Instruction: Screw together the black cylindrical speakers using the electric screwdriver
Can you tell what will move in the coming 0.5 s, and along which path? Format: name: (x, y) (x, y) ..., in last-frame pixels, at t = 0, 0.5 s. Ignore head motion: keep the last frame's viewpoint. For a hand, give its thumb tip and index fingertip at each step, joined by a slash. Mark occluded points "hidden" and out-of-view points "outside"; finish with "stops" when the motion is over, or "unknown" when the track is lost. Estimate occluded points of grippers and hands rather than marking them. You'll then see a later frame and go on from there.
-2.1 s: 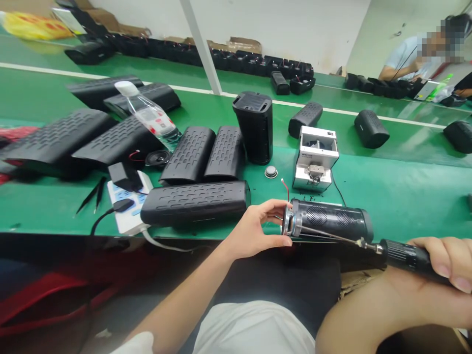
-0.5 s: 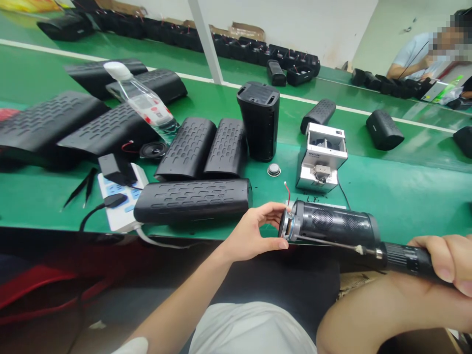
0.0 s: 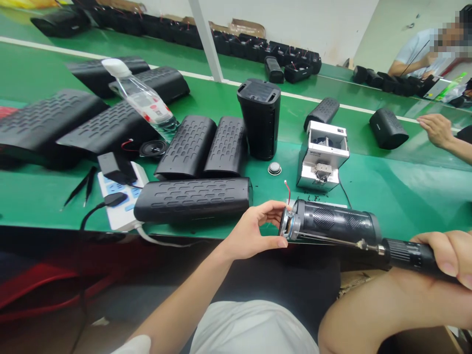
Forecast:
left hand: (293, 251)/(290, 213) (288, 265)/(292, 219)

